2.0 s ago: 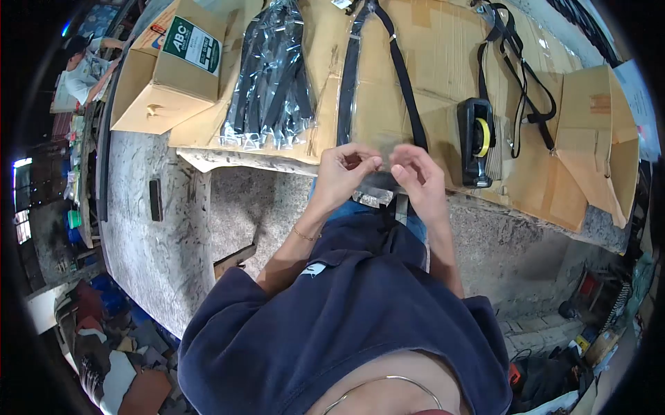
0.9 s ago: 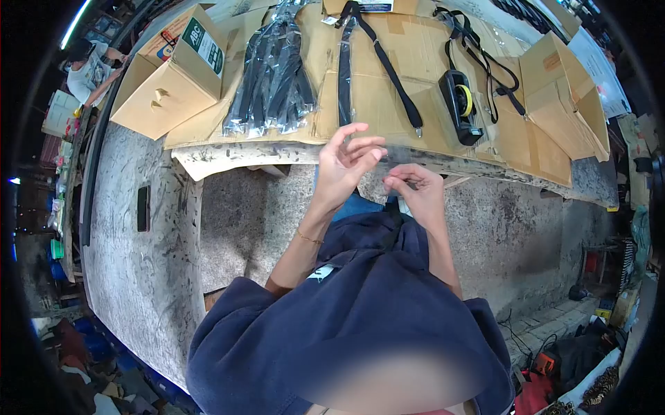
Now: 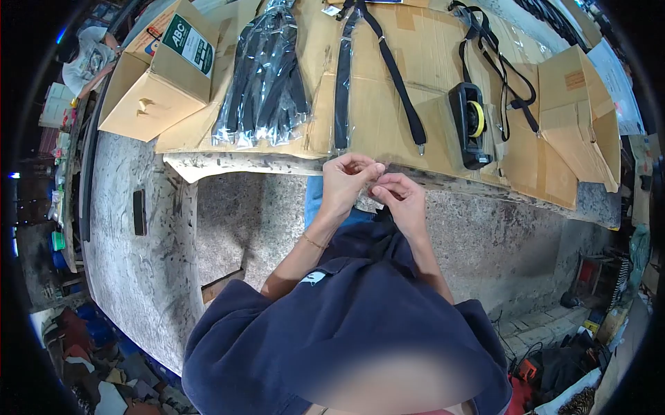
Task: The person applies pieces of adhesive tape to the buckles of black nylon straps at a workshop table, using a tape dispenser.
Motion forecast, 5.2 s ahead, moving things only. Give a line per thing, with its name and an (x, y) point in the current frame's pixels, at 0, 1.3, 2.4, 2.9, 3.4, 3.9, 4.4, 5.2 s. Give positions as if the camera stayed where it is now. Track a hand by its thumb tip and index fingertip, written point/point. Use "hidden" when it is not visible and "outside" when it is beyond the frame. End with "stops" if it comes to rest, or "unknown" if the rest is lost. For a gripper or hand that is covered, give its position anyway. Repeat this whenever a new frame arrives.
black Y-shaped nylon strap with tag: (381, 41) (390, 54) (392, 58) (398, 66) (407, 67) (408, 71) (408, 77) (409, 81)
clear plastic sleeve: (371, 191) (390, 167) (383, 164) (383, 155) (383, 150) (388, 137) (391, 138) (397, 139)
left hand: (377, 167)/(377, 162) (395, 151)/(393, 145) (383, 131)/(378, 126) (386, 124)/(376, 114) (393, 125)/(383, 107) (395, 100)/(384, 88) (400, 98)/(390, 85) (406, 96)/(394, 86)
right hand: (377, 190)/(380, 180) (398, 140)/(404, 128) (392, 129)/(391, 129) (392, 103)/(393, 105) (400, 76)/(396, 82) (404, 61)/(397, 66) (408, 65)/(397, 69) (408, 68)/(400, 72)

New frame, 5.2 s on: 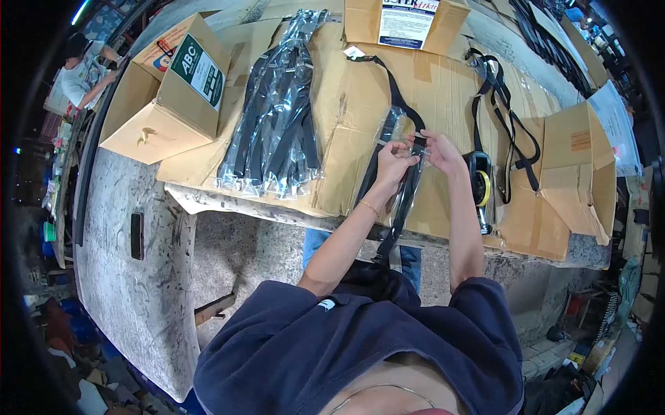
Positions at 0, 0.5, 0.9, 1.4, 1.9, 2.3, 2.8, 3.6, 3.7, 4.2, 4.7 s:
black Y-shaped nylon strap with tag: (419, 135) (413, 132) (406, 128) (402, 115) (395, 113) (385, 113) (390, 114) (414, 143) (422, 146) (449, 170) (480, 183)
clear plastic sleeve: (403, 202) (407, 199) (405, 198) (407, 194) (398, 190) (396, 188) (396, 189) (416, 204) (420, 210) (441, 240) (471, 260)
left hand: (417, 161)/(407, 148) (415, 154)/(405, 145) (412, 139)/(400, 135) (414, 135)/(401, 134) (400, 118)/(386, 119) (390, 120)/(378, 125) (399, 124)/(382, 120) (409, 144)/(408, 141) (417, 149)/(415, 146) (446, 186)/(450, 167) (468, 205)/(486, 176)
right hand: (423, 130)/(413, 132) (416, 129)/(416, 127) (415, 123)/(412, 123) (405, 114)/(405, 110) (404, 105)/(404, 105) (389, 106)/(390, 103) (399, 125)/(397, 106) (431, 157)/(426, 124) (435, 164)/(433, 130) (461, 211)/(475, 173) (487, 233)/(475, 206)

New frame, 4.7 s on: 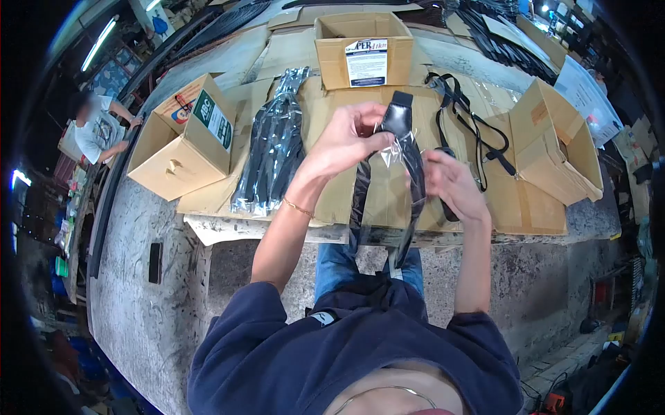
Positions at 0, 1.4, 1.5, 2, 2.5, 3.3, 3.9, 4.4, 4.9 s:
black Y-shaped nylon strap with tag: (396, 127) (401, 152) (402, 152) (407, 157) (399, 160) (390, 173) (386, 171) (381, 170) (381, 174)
clear plastic sleeve: (417, 187) (416, 200) (416, 200) (415, 209) (409, 212) (404, 218) (399, 215) (392, 216) (390, 219)
left hand: (393, 142)/(400, 122) (403, 166)/(402, 153) (403, 166)/(403, 152) (395, 179)/(399, 164) (381, 175)/(378, 184) (379, 176)/(380, 173) (382, 172)/(388, 163) (381, 168)/(377, 165) (383, 172)/(376, 168)
right hand: (431, 173)/(420, 162) (418, 151)/(416, 146) (415, 153)/(413, 148) (417, 154)/(418, 146) (412, 163)/(412, 152) (398, 172)/(397, 160) (395, 170)/(393, 158) (391, 167)/(398, 162) (397, 172)/(397, 168)

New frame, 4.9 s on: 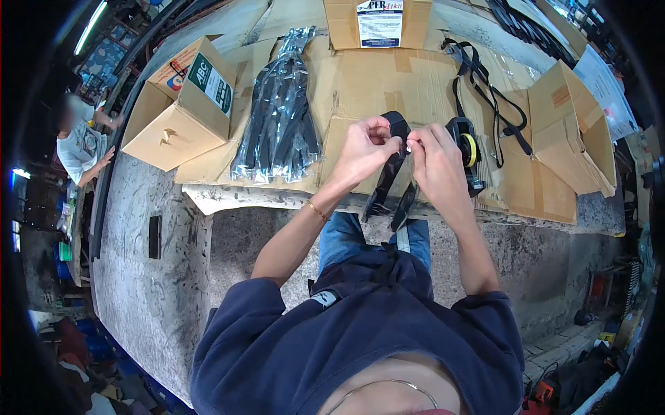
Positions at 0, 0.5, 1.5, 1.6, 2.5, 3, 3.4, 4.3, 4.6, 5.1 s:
black Y-shaped nylon strap with tag: (399, 143) (402, 145) (404, 145) (403, 145) (404, 118) (403, 113) (395, 125) (378, 149) (370, 151) (365, 153)
clear plastic sleeve: (407, 195) (409, 199) (409, 205) (408, 205) (417, 181) (420, 181) (418, 188) (402, 200) (395, 211) (388, 219)
left hand: (401, 141)/(394, 136) (404, 135)/(398, 132) (404, 133)/(397, 130) (408, 135)/(399, 129) (398, 113)/(392, 102) (390, 100)/(383, 88) (384, 133)/(415, 127) (373, 151)/(382, 144) (371, 152)/(379, 146) (360, 149)/(371, 144)
right hand: (417, 142)/(418, 138) (417, 145)/(418, 141) (415, 156)/(416, 147) (415, 158)/(415, 147) (411, 117)/(409, 103) (402, 124)/(403, 95) (396, 140)/(405, 86) (396, 159)/(398, 145) (385, 158)/(388, 153) (376, 157)/(378, 154)

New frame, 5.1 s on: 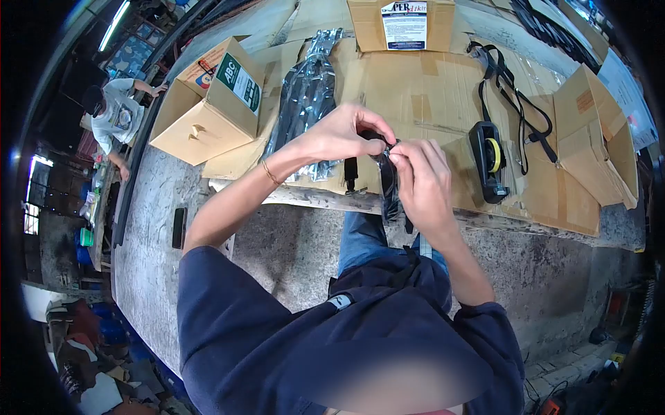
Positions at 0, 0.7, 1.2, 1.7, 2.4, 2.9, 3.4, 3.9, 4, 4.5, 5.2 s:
black Y-shaped nylon strap with tag: (387, 154) (392, 151) (386, 166) (385, 225) (386, 223) (392, 212) (389, 209) stops
clear plastic sleeve: (407, 220) (409, 196) (415, 203) (403, 227) (400, 225) (404, 217) stops
piece of clear adhesive tape: hidden hidden hidden (500, 183) (505, 193) (500, 206) (400, 210) (398, 210) (406, 204) (401, 205) (392, 209)
left hand: (382, 149)/(393, 145) (380, 152)/(394, 136) (369, 171)/(366, 169) (380, 233)/(371, 234) (381, 229)/(375, 232) (386, 217)/(379, 224) (389, 214)/(386, 219) (390, 218)/(386, 202) (389, 215)/(384, 201) (389, 213)/(383, 203) (386, 209)/(386, 200)
right hand: (397, 158)/(399, 154) (394, 159)/(396, 123) (385, 178)/(383, 139) (501, 183)/(501, 187) (507, 199)/(509, 192) (495, 215)/(494, 201) (403, 216)/(408, 187) (404, 210)/(416, 180) (414, 205)/(423, 180) (410, 212)/(414, 189) (398, 214)/(410, 193)

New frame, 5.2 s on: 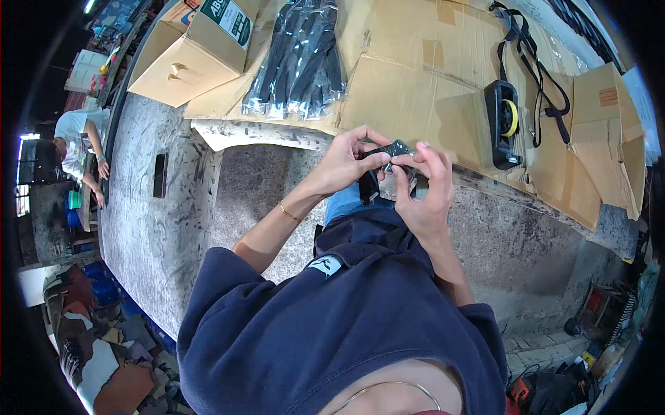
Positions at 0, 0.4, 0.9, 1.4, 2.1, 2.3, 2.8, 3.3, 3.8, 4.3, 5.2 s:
black Y-shaped nylon strap with tag: (393, 154) (388, 152) (382, 147) (380, 149) (373, 152) (374, 152) (373, 153) (374, 151) (387, 144) (434, 102) outside
clear plastic sleeve: (407, 166) (407, 162) (393, 156) (391, 155) (384, 168) (384, 170) (383, 171) (382, 169) (396, 170) (410, 147) (448, 84)
piece of clear adhesive tape: (395, 160) (409, 156) (391, 151) (389, 154) (385, 153) (384, 152) (383, 152) hidden hidden hidden hidden
left hand: (388, 159)/(388, 147) (384, 156)/(381, 142) (381, 152)/(377, 139) (383, 156)/(377, 141) (381, 158)/(374, 141) (380, 157)/(375, 140) (377, 156)/(375, 141) (378, 156)/(381, 141) (385, 153)/(387, 127) (421, 127)/(415, 109) outside
right hand: (402, 166)/(420, 144) (427, 160)/(450, 133) (394, 163)/(399, 137) (395, 163)/(402, 128) (395, 160)/(390, 147) (394, 158)/(389, 146) (394, 161)/(389, 146) (394, 162)/(393, 145) (395, 155)/(392, 120) (421, 100)/(433, 83) outside

